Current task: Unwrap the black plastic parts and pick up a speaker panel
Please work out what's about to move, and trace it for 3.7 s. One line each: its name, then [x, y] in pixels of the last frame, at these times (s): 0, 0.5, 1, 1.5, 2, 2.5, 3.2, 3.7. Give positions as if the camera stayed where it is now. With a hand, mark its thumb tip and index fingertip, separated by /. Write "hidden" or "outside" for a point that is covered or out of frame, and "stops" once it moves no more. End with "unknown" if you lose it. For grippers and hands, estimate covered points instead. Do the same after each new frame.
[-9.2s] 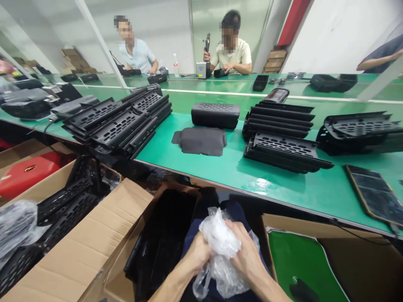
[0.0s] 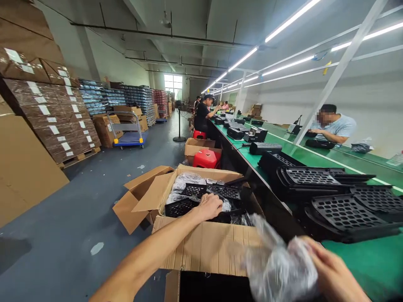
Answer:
crumpled bundle of clear plastic bags: [280, 268] [249, 246] [229, 231] [236, 200] [252, 191] [265, 191] outside hidden
single clear plastic bag: [219, 204] [210, 172] [226, 183] [222, 174] [229, 172] [237, 173] hidden hidden
left hand: [223, 209]/[222, 208] [215, 144]/[212, 145] [218, 152]/[219, 155] [212, 168]/[211, 170] [218, 196]/[225, 204] [225, 201]/[224, 201] unknown

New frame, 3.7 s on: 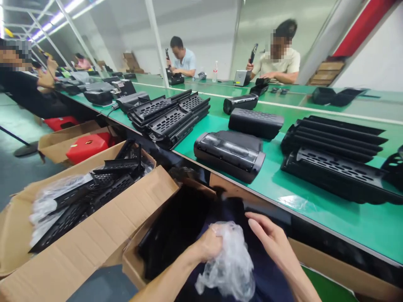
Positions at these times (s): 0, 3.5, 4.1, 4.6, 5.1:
black fabric sheet: [239, 139] [258, 131] [335, 119] [350, 160] [347, 165]
left hand: [237, 248]/[232, 243] [228, 165]/[230, 172] [308, 119]/[297, 121] [309, 144]/[308, 145] [306, 155]/[297, 155]
right hand: [247, 222]/[242, 214] [277, 125]/[279, 123] [347, 110]/[360, 119] [368, 166]/[395, 178] [377, 176]/[379, 185]

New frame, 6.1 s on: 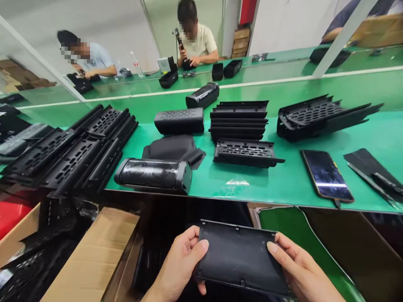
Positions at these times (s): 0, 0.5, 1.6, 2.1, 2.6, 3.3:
black fabric sheet: [239, 256] [240, 257] [242, 253] [240, 251] [237, 241] [235, 237]
black perforated speaker panel: [239, 258] [240, 259] [242, 255] [239, 254] [236, 243] [235, 240]
left hand: [209, 238]/[209, 245] [211, 237]/[209, 242] [208, 225]/[212, 231] [207, 226]/[211, 225] [207, 225]/[211, 221] [212, 225]/[216, 223]
right hand: [269, 239]/[264, 235] [269, 246]/[262, 242] [271, 240]/[261, 236] [271, 246]/[264, 234] [280, 241]/[281, 235] [251, 273]/[245, 259]

